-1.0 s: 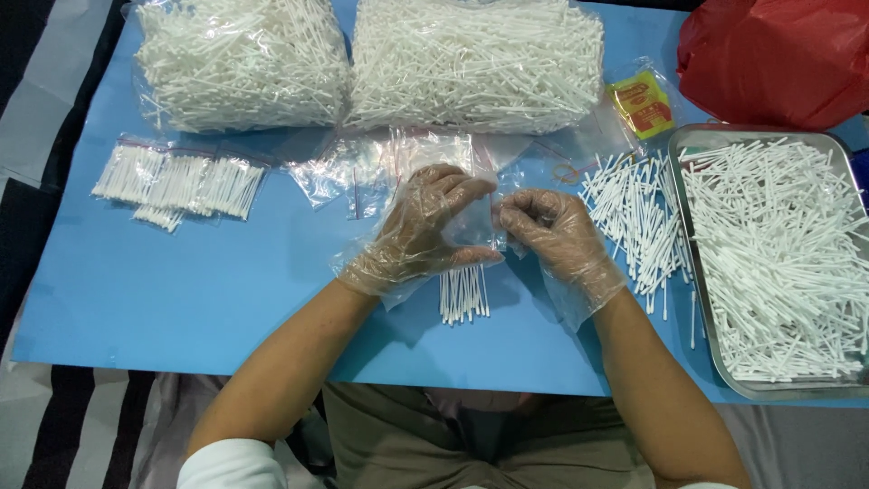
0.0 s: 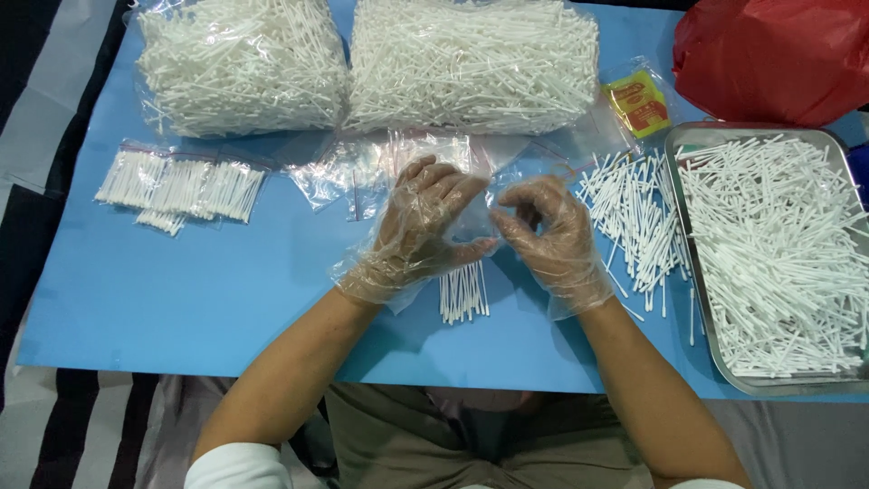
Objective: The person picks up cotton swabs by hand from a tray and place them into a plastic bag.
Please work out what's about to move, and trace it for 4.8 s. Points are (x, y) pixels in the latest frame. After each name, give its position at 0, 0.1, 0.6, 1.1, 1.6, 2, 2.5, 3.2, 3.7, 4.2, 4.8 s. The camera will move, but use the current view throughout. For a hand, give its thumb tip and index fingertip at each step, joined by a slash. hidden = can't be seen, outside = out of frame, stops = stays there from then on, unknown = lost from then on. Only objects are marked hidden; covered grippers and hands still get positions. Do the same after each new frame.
small clear zip bag: (472, 217) (472, 217) (466, 216) (460, 220) (456, 204) (458, 212) (459, 214) (458, 210) (470, 221) (463, 221) (468, 225)
small bunch of white cotton swabs: (481, 288) (481, 288) (481, 288) (481, 288) (481, 288) (476, 277) (490, 266) (512, 253) (502, 240) (480, 222) (482, 232)
left hand: (493, 244)/(489, 181) (490, 239)/(485, 180) (488, 239)/(480, 191) (485, 223)/(477, 190) (479, 209)/(467, 172) (487, 222)/(474, 183) (486, 223)/(475, 185) (483, 224)/(473, 185) (490, 238)/(487, 195) (492, 233)/(482, 190) (497, 243)/(487, 196)
right hand: (490, 208)/(503, 200) (492, 209)/(498, 199) (491, 212)/(484, 221) (481, 216)/(475, 200) (459, 293)/(492, 273) (483, 292)/(502, 299) (523, 275)/(521, 278) (527, 257)/(529, 258) (533, 242)/(526, 236) (522, 214)/(508, 199) (510, 219)/(506, 197)

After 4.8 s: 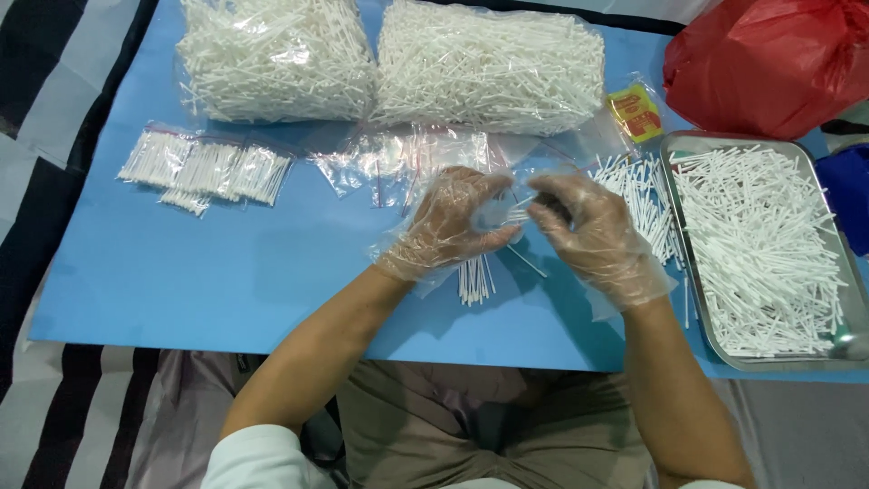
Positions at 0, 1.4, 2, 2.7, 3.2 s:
small bunch of white cotton swabs: (519, 211) (506, 215) (498, 218) (484, 209) (484, 209)
single white cotton swab: (527, 261) (527, 261) (527, 261) (527, 261) (498, 267)
left hand: (519, 229)/(512, 185) (518, 215)/(521, 180) (514, 237)/(499, 163) (516, 212)/(491, 166) (514, 217)/(493, 168)
right hand: (534, 206)/(530, 187) (503, 214)/(504, 220) (520, 206)/(513, 207) (543, 270)/(547, 260) (489, 283)/(506, 277)

